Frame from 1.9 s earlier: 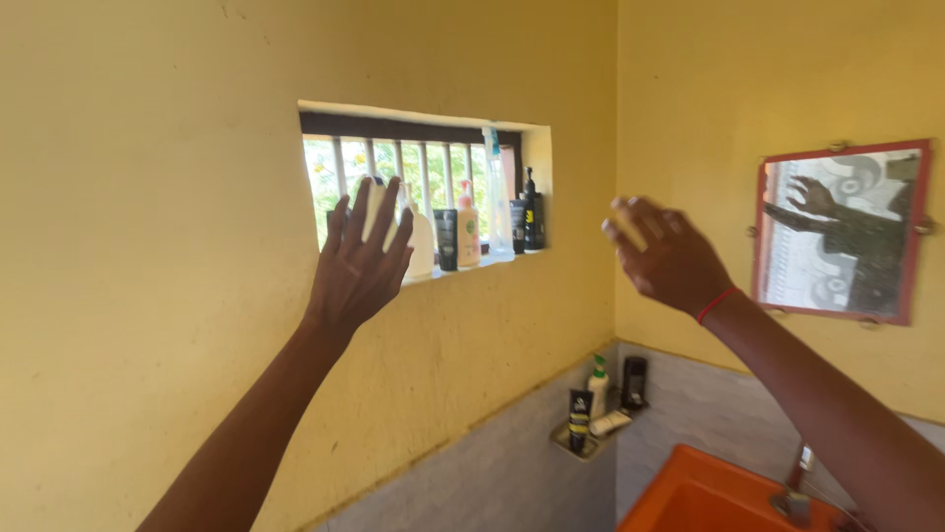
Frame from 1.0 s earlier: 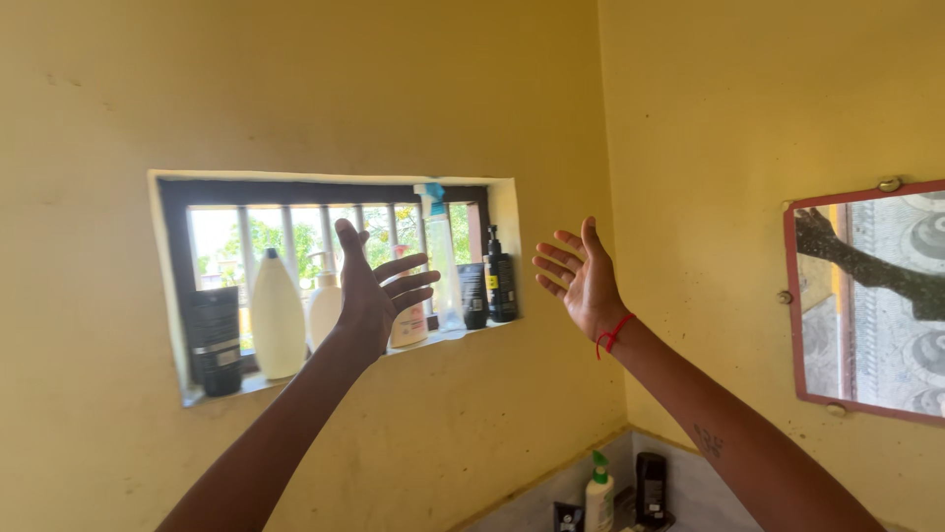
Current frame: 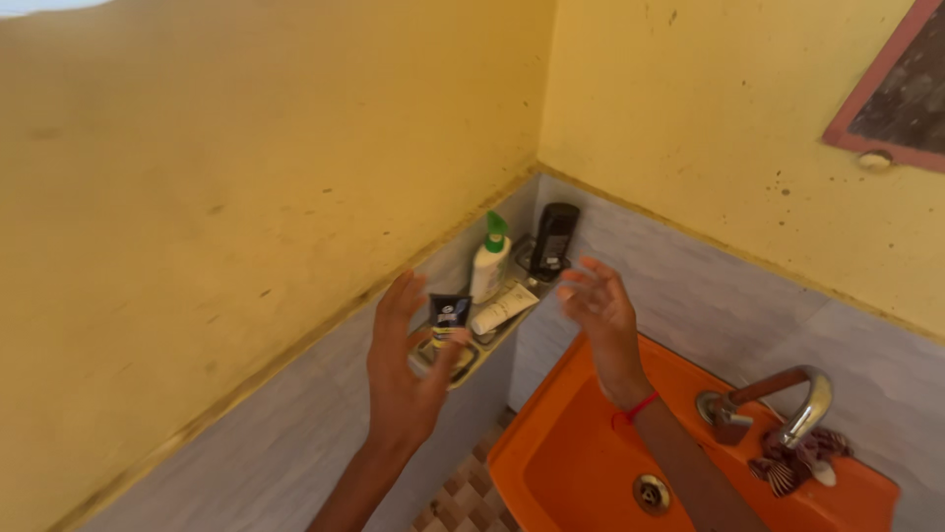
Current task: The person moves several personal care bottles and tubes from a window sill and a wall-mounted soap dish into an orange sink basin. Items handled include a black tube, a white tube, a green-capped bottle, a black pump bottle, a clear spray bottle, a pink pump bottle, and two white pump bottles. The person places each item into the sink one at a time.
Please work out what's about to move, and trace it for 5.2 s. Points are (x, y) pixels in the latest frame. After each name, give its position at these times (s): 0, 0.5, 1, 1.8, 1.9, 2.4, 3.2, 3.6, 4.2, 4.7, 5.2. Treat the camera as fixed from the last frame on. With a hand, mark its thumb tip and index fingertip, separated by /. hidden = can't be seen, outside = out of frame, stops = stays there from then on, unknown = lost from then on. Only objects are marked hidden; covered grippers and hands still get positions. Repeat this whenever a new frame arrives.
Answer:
left hand: (465, 335)/(421, 276) (505, 242)/(495, 212) (510, 276)/(446, 178) unknown
right hand: (563, 295)/(579, 256) (591, 265)/(601, 248) (576, 253)/(593, 206) unknown

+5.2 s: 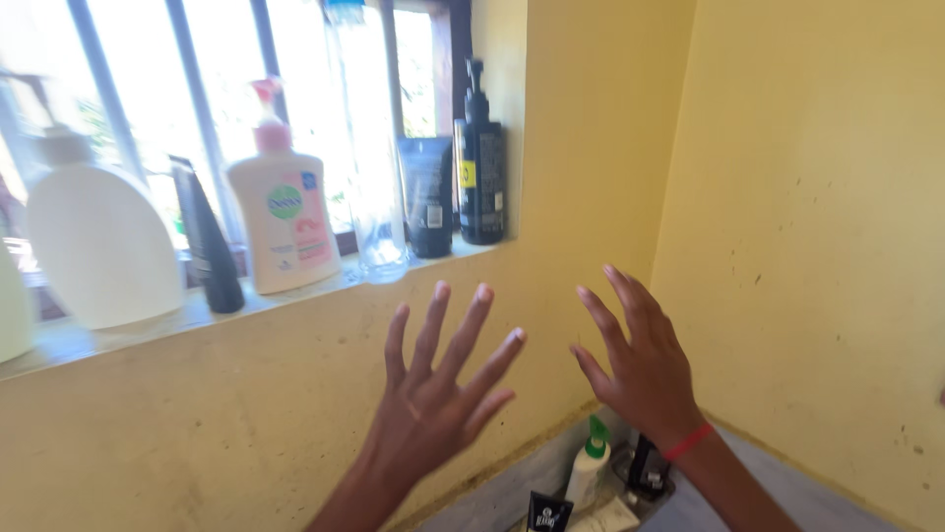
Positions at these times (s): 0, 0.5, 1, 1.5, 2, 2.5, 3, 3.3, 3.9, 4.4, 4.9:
black tube with silver band: outside outside outside outside outside outside outside outside outside outside (199, 278)
left hand: (516, 397)/(519, 337) (480, 470)/(438, 396) (188, 523)/(228, 485) outside outside outside outside outside outside outside outside/(63, 415)
right hand: (578, 351)/(590, 291) (616, 363)/(588, 303) (584, 358)/(541, 359) (208, 499)/(208, 440) outside outside outside outside outside outside (183, 519)/(232, 371)

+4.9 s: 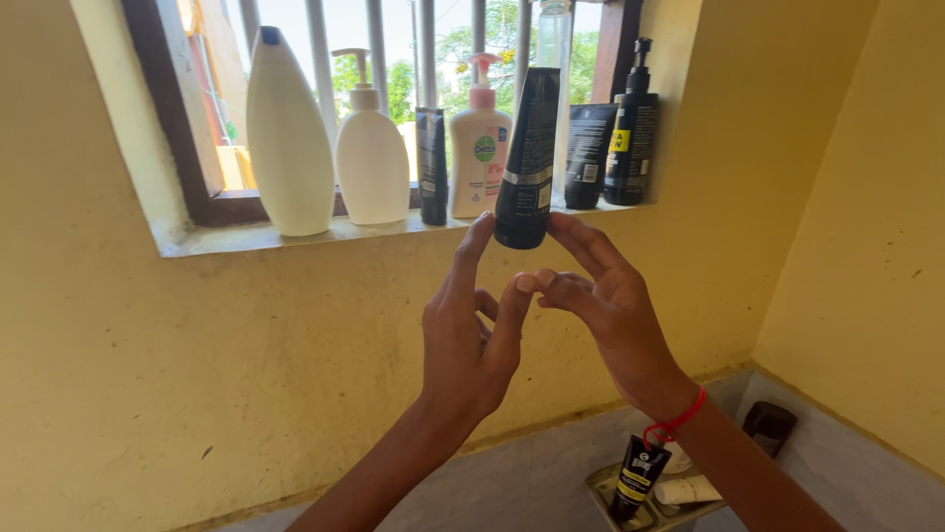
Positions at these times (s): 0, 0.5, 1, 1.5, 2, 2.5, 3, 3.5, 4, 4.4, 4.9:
black tube with silver band: (529, 161) (637, 173) (758, 200) (885, 236) (929, 350) outside outside outside outside outside outside
left hand: (528, 279)/(484, 215) (626, 279)/(588, 215) (728, 295)/(692, 231) (843, 323)/(805, 261) (898, 414)/(861, 365) outside outside outside outside outside outside
right hand: (546, 274)/(547, 216) (646, 280)/(648, 228) (752, 306)/(760, 255) (864, 349)/(878, 294) (918, 466)/(943, 411) outside outside outside outside outside outside

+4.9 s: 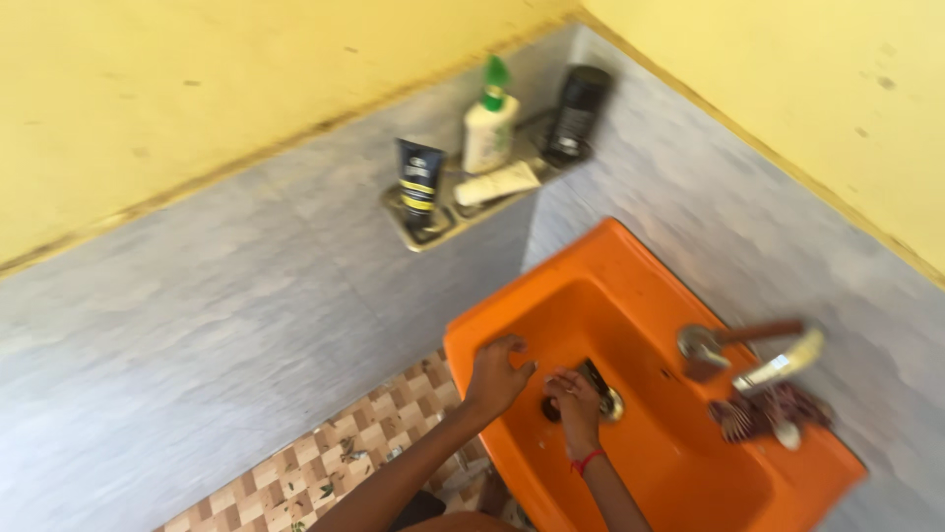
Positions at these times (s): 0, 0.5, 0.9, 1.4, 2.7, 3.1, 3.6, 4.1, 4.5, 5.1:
black tube with yellow label: (419, 183) (419, 183) (419, 183) (409, 186) (469, 230) (536, 263) (612, 319) (629, 377) (610, 416) (590, 441)
left hand: (531, 366)/(521, 345) (405, 275)/(395, 266) (378, 227)/(364, 207) (371, 211)/(370, 192) (435, 263)/(433, 243) (500, 299)/(502, 279) (578, 352)/(578, 332) (607, 400)/(605, 386) (589, 435)/(584, 426) (566, 452)/(553, 451)
right hand: (551, 380)/(554, 370) (465, 295)/(469, 282) (421, 245)/(428, 230) (386, 217)/(394, 201) (453, 266)/(458, 257) (520, 305)/(523, 295) (596, 359)/(601, 350) (615, 412)/(617, 406) (597, 446)/(596, 442) (579, 463)/(571, 467)

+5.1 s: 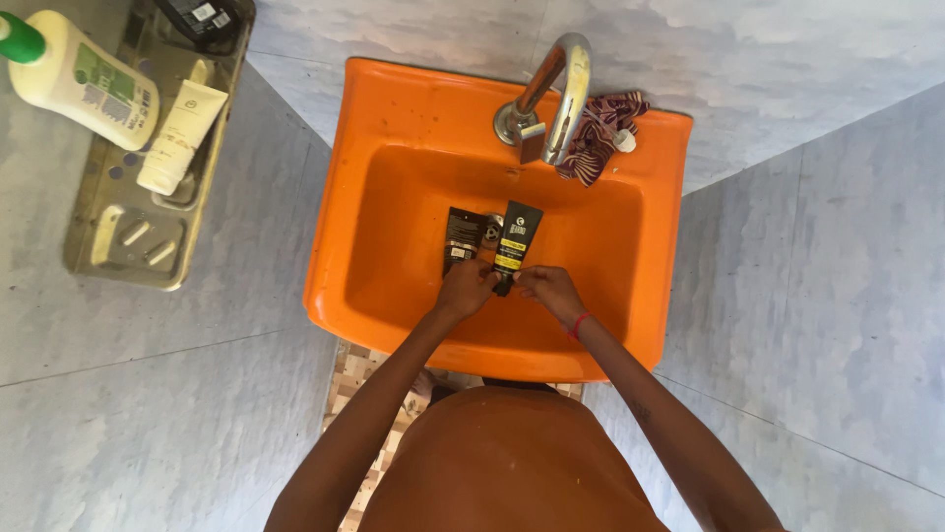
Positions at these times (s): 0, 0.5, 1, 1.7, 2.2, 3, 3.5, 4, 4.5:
white tube: (180, 137) (180, 137) (180, 137) (180, 137) (180, 137) (180, 137) (122, 75) (153, 118) (265, 150)
left hand: (498, 277)/(488, 282) (498, 273)/(494, 279) (496, 280)/(490, 285) (418, 283)/(428, 279) (173, 246)/(183, 235) (41, 163)/outside (28, 163)/outside (6, 235)/outside (145, 238)/(107, 193)
right hand: (516, 276)/(514, 280) (515, 279)/(516, 284) (517, 279)/(517, 286) (510, 265)/(504, 270) (354, 205)/(344, 207) (114, 147)/(137, 151) (120, 157)/(144, 158) (101, 146)/(137, 139) (228, 136)/(233, 144)

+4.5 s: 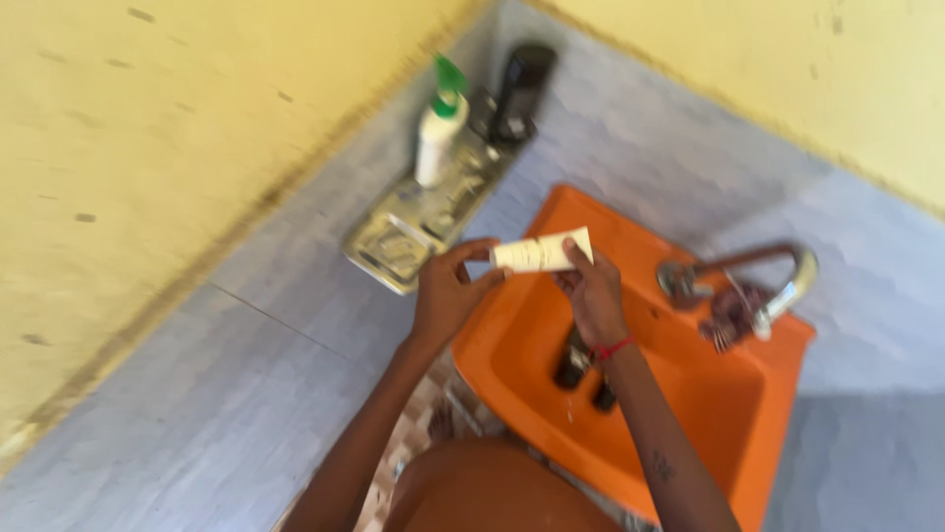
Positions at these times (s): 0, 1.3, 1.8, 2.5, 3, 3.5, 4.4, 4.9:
white tube: (542, 253) (581, 384) (577, 373) (565, 348) stops
left hand: (504, 274)/(495, 242) (556, 374)/(549, 364) (551, 362)/(543, 356) (551, 364)/(540, 359) (555, 349)/(549, 351) (547, 304)/(537, 296) (448, 176)/(405, 149) (450, 180)/(420, 160)
right hand: (572, 242)/(560, 245) (626, 400)/(619, 396) (617, 391)/(611, 385) (598, 337)/(587, 335) (594, 330)/(586, 327) (593, 271)/(577, 263) (550, 223)/(532, 221) (551, 228)/(536, 223)

